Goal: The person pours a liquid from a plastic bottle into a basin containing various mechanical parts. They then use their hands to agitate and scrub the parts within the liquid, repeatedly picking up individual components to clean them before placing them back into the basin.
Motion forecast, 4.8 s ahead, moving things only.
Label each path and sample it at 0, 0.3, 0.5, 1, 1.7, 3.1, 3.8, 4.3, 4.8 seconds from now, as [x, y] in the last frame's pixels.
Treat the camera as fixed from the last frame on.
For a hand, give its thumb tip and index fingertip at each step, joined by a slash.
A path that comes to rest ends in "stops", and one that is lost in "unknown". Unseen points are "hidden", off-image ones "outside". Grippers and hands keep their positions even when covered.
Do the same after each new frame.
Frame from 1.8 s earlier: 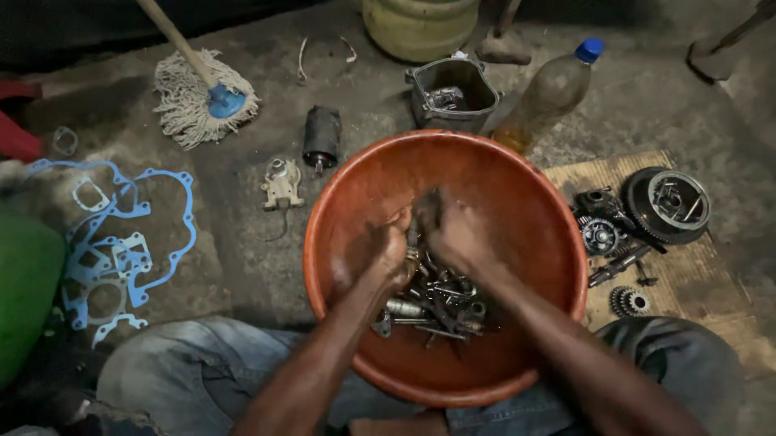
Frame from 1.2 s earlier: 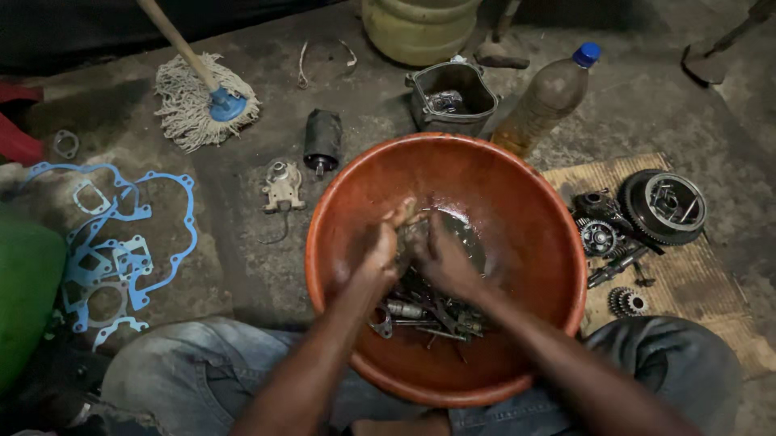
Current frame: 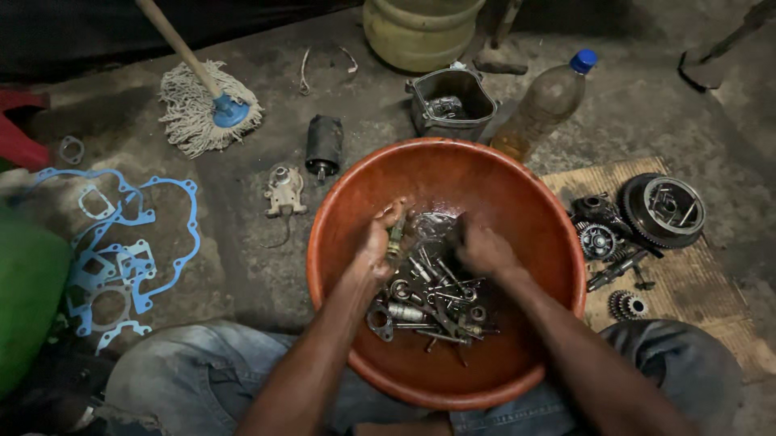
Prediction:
clear plastic bottle with blue cap: [544, 105] [544, 105] [544, 105] [544, 105] [544, 105] [544, 105] [547, 100] [555, 134] [561, 132]
cream-yellow gear shaft: [396, 236] [403, 242] [408, 236] [410, 242] [410, 246] [405, 215] [412, 222] [417, 230] [417, 225]
dark scrubbing rag: [456, 236] [420, 231] [416, 245] [425, 233] [425, 233] hidden hidden hidden hidden
left hand: [392, 202]/[409, 202] [401, 213]/[416, 209] [403, 215]/[417, 211] [403, 214]/[418, 210] [405, 210]/[423, 216] [398, 202]/[411, 187] [409, 205]/[420, 201] [410, 209]/[422, 204] [407, 209]/[429, 212]
right hand: [453, 233]/[464, 217] [416, 228]/[430, 209] [420, 234]/[428, 216] [422, 232]/[440, 203] [426, 223]/[440, 209] [609, 124]/[567, 123] [533, 134]/[531, 111] [540, 169]/[549, 134] [554, 170]/[567, 138]

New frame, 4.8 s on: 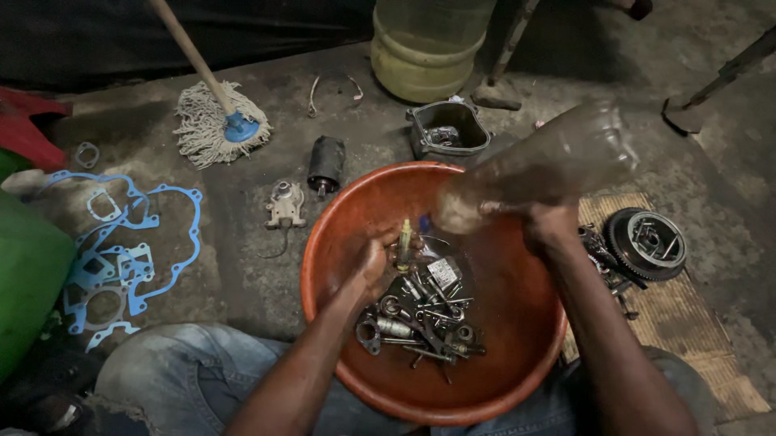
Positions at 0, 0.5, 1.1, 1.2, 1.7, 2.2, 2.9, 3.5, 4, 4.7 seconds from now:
clear plastic bottle with blue cap: [537, 165] [526, 173] [513, 186] [525, 176] [513, 179] [509, 183] [509, 184] [516, 177] [514, 181] [527, 171]
cream-yellow gear shaft: [404, 245] [403, 240] [399, 239] [398, 237] [392, 236] [391, 239] [390, 238] [397, 235] [399, 235] [404, 223]
left hand: [395, 228]/[416, 233] [394, 231]/[408, 226] [393, 229]/[405, 224] [389, 224]/[406, 225] [381, 221]/[406, 223] [377, 217]/[401, 226] [374, 215]/[400, 226] [386, 218]/[404, 223] [395, 225]/[407, 226] [405, 238]/[413, 217]
right hand: [533, 200]/[545, 171] [518, 212]/[525, 178] [491, 217]/[509, 191] [498, 215]/[508, 192] [495, 223]/[511, 192] [494, 220]/[500, 191] [485, 219]/[495, 188] [500, 215]/[503, 187] [499, 213]/[505, 190] [508, 214]/[515, 179]

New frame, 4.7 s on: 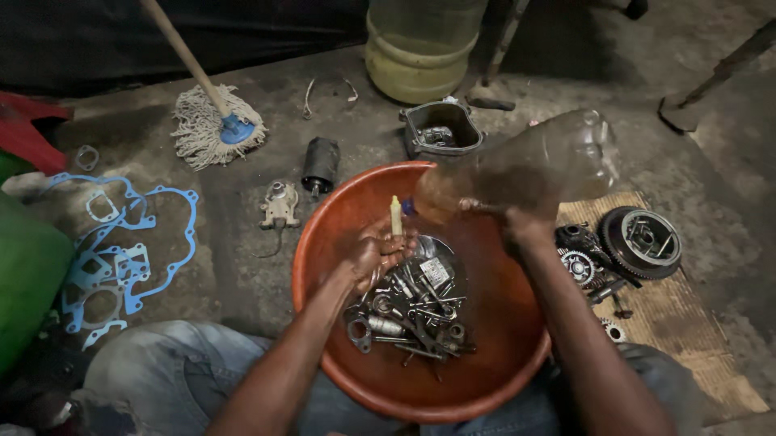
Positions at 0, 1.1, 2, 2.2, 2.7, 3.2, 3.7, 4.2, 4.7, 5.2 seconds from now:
clear plastic bottle with blue cap: [515, 170] [549, 164] [527, 155] [528, 138] stops
cream-yellow gear shaft: [396, 222] [418, 212] [399, 222] [396, 210] [581, 225] [638, 265] [641, 289] stops
dark scrubbing rag: hidden hidden hidden hidden hidden hidden hidden [459, 269] [437, 289] [437, 298]
ribbed silver metal cylinder: [384, 326] [384, 326] [384, 326] [384, 326] [384, 326] [384, 326] [384, 326] [384, 326] [384, 326] [383, 293]
left hand: [398, 237]/[407, 217] [421, 232]/[427, 221] [391, 236]/[385, 223] [395, 218]/[395, 214] [571, 234]/[580, 218] [636, 259]/[641, 253] [464, 240]/[464, 227] [387, 312]/[397, 286] [395, 307]/[403, 280] [378, 309]/[386, 293]
right hand: [501, 213]/[508, 180] [511, 197]/[537, 161] [539, 145]/[512, 147] [546, 150]/[523, 159] [684, 211]/[684, 217] [726, 222]/[737, 231] [505, 245]/[503, 235] [457, 289]/[457, 266] [451, 320]/[429, 280] [448, 327]/[432, 303]

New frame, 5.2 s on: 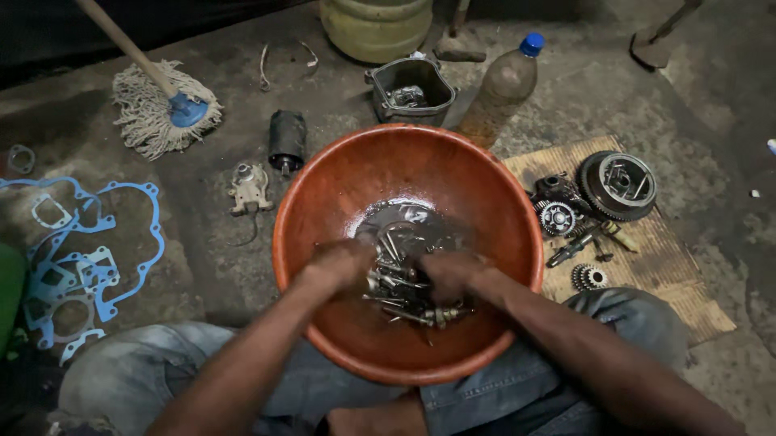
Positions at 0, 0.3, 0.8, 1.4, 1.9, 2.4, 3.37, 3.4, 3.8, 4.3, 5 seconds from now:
dark scrubbing rag: [423, 270] [433, 260] [431, 274] [441, 235] [450, 239] [430, 258] [401, 303] [400, 305] [392, 315] [394, 305] [390, 207]
handful of long steel bolts: hidden hidden hidden hidden hidden hidden hidden hidden [377, 273] [366, 260] [372, 261]
pile of small metal bolts and parts: [401, 281] [400, 276] [402, 262] [397, 240] [399, 234] stops
ribbed silver metal cylinder: [369, 271] [366, 254] hidden hidden [358, 206] stops
left hand: [365, 288]/[371, 271] [350, 239]/[358, 225] [381, 298]/[390, 277] [347, 230]/[357, 221] [363, 264]/[364, 265] [363, 261]/[375, 247] [366, 293]/[368, 287] [364, 296]/[368, 287] [378, 256]/[387, 256] [344, 209]/[359, 209] [362, 214]/[385, 217]
right hand: [437, 298]/[418, 275] [439, 273]/[433, 265] [444, 301]/[426, 281] [456, 244]/[446, 230] [460, 237]/[460, 229] [439, 267]/[437, 258] [413, 323]/[402, 302] [414, 323]/[403, 302] [401, 333]/[396, 321] [405, 324]/[400, 309] [388, 213]/[380, 210]

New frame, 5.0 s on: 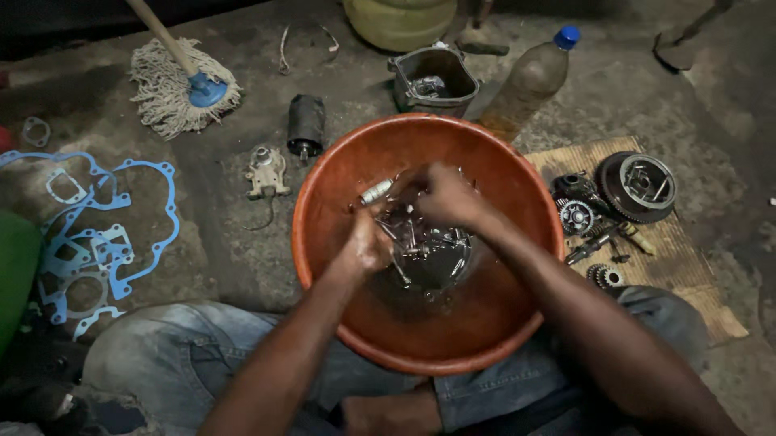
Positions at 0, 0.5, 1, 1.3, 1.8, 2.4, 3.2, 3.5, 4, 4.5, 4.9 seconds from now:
dark scrubbing rag: [415, 194] [437, 288] [432, 276] [428, 271] [431, 270] [433, 231] [415, 223] [409, 292] [422, 227] [439, 247] [451, 261]
handful of long steel bolts: [390, 248] [381, 245] [378, 241] [381, 234] [392, 246] [387, 237] [383, 239] [368, 225] [384, 240] [359, 222] [355, 219]
pile of small metal bolts and parts: [430, 235] [430, 235] [430, 235] [430, 235] [430, 235] [430, 235] [430, 235] [430, 235] [430, 235] [411, 228] [421, 245]
left hand: [382, 200]/[405, 204] [375, 192]/[387, 206] [361, 205]/[371, 206] [364, 204]/[379, 202] [373, 200]/[383, 209] [376, 204]/[390, 203] [365, 192]/[389, 195] [352, 178]/[362, 204] [370, 196]/[387, 213] [348, 189]/[358, 201] [342, 185]/[353, 201]
right hand: [413, 200]/[403, 196] [446, 308]/[436, 295] [441, 292]/[429, 275] [435, 286]/[431, 279] [441, 285]/[437, 271] [426, 235]/[426, 232] [406, 236]/[399, 222] [421, 300]/[413, 296] [421, 229]/[413, 223] [439, 231]/[393, 217] [471, 261]/[473, 251]

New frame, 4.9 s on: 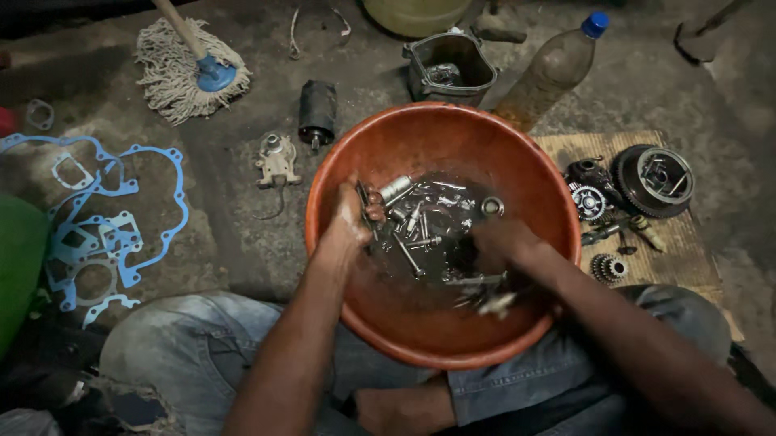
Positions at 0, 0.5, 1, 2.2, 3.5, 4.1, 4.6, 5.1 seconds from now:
dark scrubbing rag: [464, 253] [414, 221] [415, 224] [451, 278] [453, 262] [469, 209] [446, 207] [463, 252]
handful of long steel bolts: [367, 208] [368, 210] [368, 211] [373, 216] [406, 252] [393, 224] [385, 218] [381, 212]
pile of small metal bolts and parts: [436, 236] [426, 262] [426, 262] [431, 247] [456, 215] [448, 213] stops
left hand: [354, 173]/[366, 190] [352, 172]/[366, 192] [352, 171]/[365, 190] [366, 177]/[375, 196] [416, 251]/[414, 248] [391, 188]/[414, 193] [386, 173]/[396, 193] [373, 169]/[388, 192]
right hand: [485, 253]/[487, 244] [409, 214]/[414, 212] [413, 222]/[407, 213] [468, 299]/[457, 284] [466, 264]/[470, 265] [453, 200]/[446, 206] [431, 224]/[431, 211] [470, 257]/[462, 241]

